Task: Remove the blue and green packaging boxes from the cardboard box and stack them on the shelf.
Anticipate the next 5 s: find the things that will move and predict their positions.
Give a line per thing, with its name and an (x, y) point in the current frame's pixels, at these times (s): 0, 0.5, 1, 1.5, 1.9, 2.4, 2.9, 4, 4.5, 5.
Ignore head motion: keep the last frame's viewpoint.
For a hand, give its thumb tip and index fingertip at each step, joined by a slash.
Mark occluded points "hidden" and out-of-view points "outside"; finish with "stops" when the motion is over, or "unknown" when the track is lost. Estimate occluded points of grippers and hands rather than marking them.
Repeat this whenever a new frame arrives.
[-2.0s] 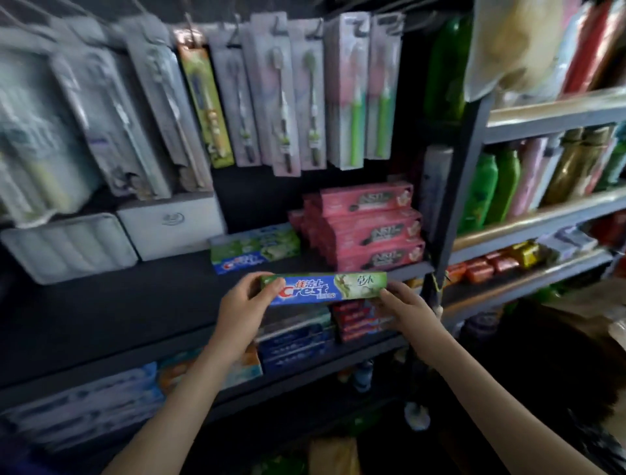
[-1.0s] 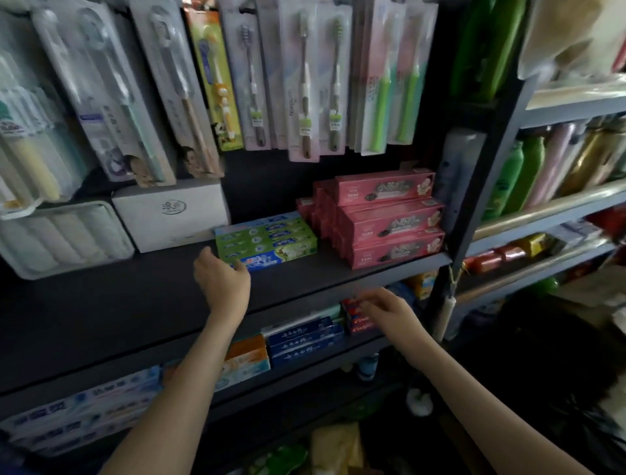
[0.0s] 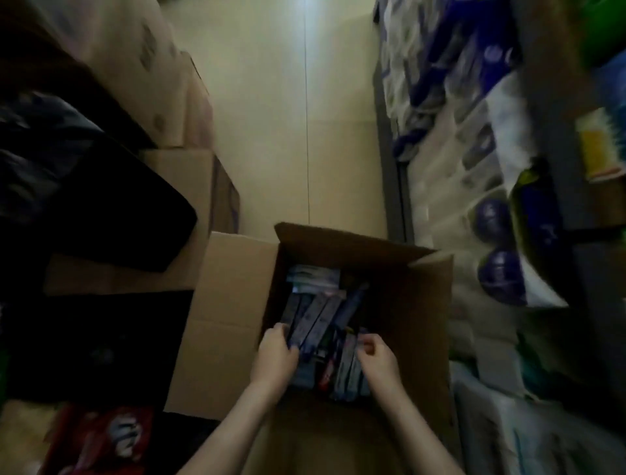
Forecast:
blue and pink Crest toothpaste box: (322, 321) (325, 317) (319, 333) (130, 333) hidden hidden hidden hidden hidden hidden
left hand: (295, 340)/(289, 323) (308, 347)/(301, 332) (320, 345)/(316, 351) outside unknown
right hand: (357, 348)/(355, 340) (330, 347)/(330, 346) (327, 343)/(327, 345) (63, 399)/(115, 364) unknown

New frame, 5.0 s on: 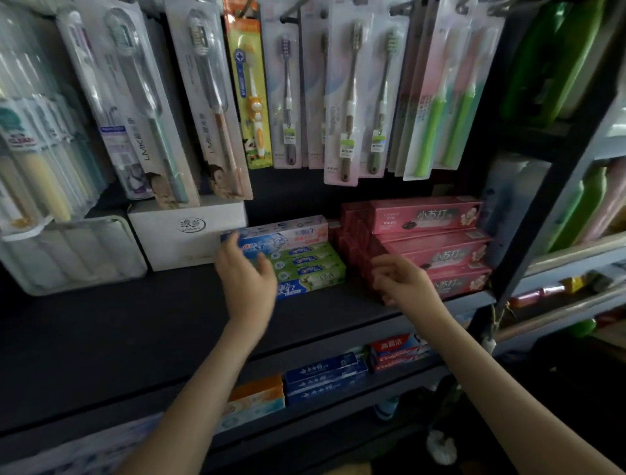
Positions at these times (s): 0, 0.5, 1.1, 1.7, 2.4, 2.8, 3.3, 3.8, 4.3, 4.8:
blue and pink Crest toothpaste box: outside outside outside outside outside (547, 374) (331, 301) (271, 248) (275, 245) (277, 243)
left hand: (257, 253)/(238, 236) outside outside outside outside (492, 374)/(469, 352) (265, 304)/(260, 298) (230, 250)/(223, 251) (242, 255)/(220, 235) (253, 255)/(239, 234)
right hand: (379, 280)/(370, 264) outside outside outside outside (538, 351)/(551, 365) (365, 314)/(382, 294) (350, 303)/(353, 292) (362, 313)/(361, 303) (375, 316)/(369, 309)

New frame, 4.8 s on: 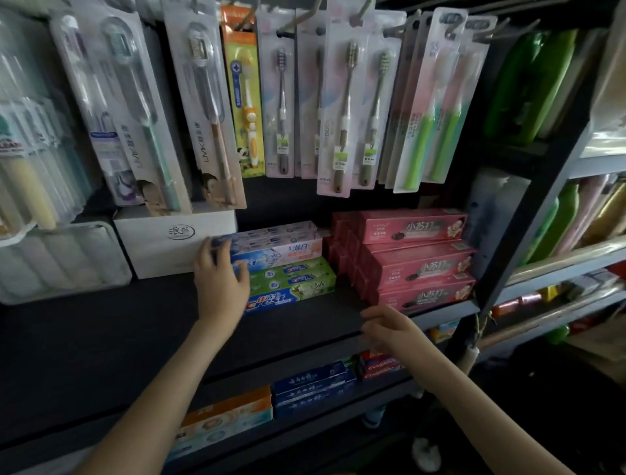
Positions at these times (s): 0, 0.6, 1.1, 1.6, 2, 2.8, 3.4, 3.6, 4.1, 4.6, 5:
blue and pink Crest toothpaste box: outside outside outside outside outside outside (322, 324) (287, 282) (271, 264) stops
left hand: (244, 264)/(230, 242) outside outside outside outside outside/(565, 473) (264, 321)/(247, 310) (221, 284)/(208, 273) (220, 269)/(206, 259) (278, 281)/(252, 262) outside
right hand: (366, 326)/(360, 318) outside outside outside outside outside (369, 321)/(378, 327) (338, 281)/(344, 273) (310, 274)/(313, 249) (338, 287)/(345, 255) outside

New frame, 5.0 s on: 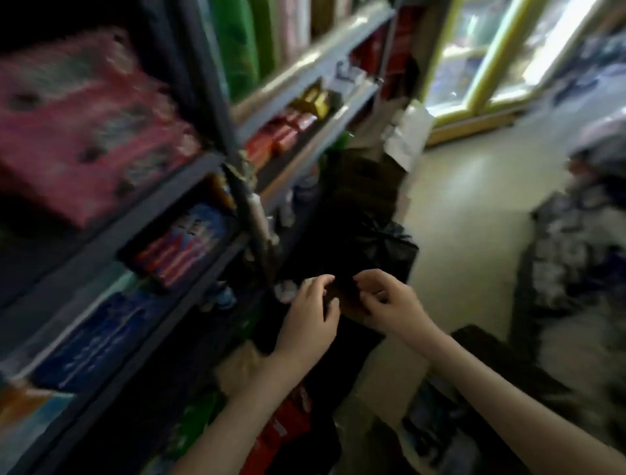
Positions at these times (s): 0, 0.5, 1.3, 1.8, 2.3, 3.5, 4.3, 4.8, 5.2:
blue Crest toothpaste box: (424, 397) (424, 397) (418, 397) (491, 398) (481, 372) outside outside outside outside
green and blue Crest toothpaste box: hidden hidden (425, 403) (506, 409) (511, 376) outside outside outside outside
left hand: (336, 297)/(334, 276) (475, 391)/(470, 378) (424, 432)/(406, 406) (507, 430)/(483, 426) (518, 428)/(470, 400) outside outside outside outside
right hand: (365, 298)/(354, 283) (548, 434)/(546, 425) (445, 433)/(448, 427) (490, 399)/(481, 406) (483, 354)/(471, 351) (6, 272)/outside outside outside outside

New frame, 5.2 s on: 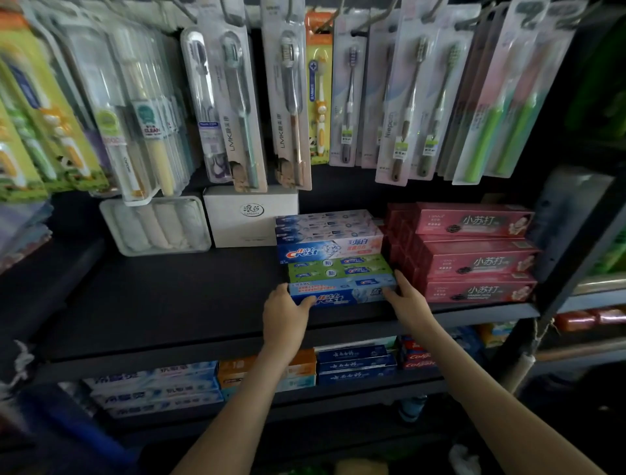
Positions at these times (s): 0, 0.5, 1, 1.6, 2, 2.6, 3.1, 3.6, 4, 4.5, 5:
blue Crest toothpaste box: outside outside outside outside outside outside outside (406, 399) (354, 315) (353, 303) (361, 315)
left hand: (314, 294)/(299, 288) (424, 357)/(393, 312) outside outside outside outside outside (345, 353)/(340, 371) (299, 299)/(295, 302) (309, 299)/(297, 301) (518, 449)/(507, 410)
right hand: (386, 285)/(397, 266) (501, 410)/(499, 378) unknown

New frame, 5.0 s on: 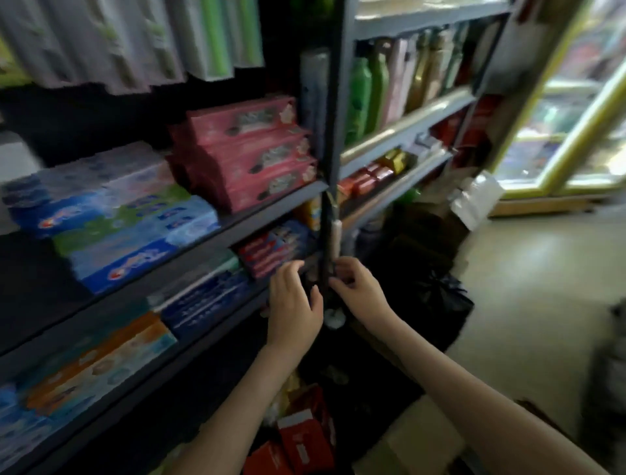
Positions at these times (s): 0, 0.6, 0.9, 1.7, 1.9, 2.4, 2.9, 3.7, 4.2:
blue and pink cartoon toothpaste box: outside outside outside outside outside outside outside outside (552, 425)
green and blue Darlie toothpaste box: outside outside outside outside outside (468, 474) (472, 468) stops
left hand: (316, 284)/(303, 262) (555, 474)/(542, 449) outside outside outside outside outside outside (493, 398)/(493, 416)
right hand: (332, 281)/(336, 264) outside outside outside outside outside outside outside (563, 407)/(554, 426)

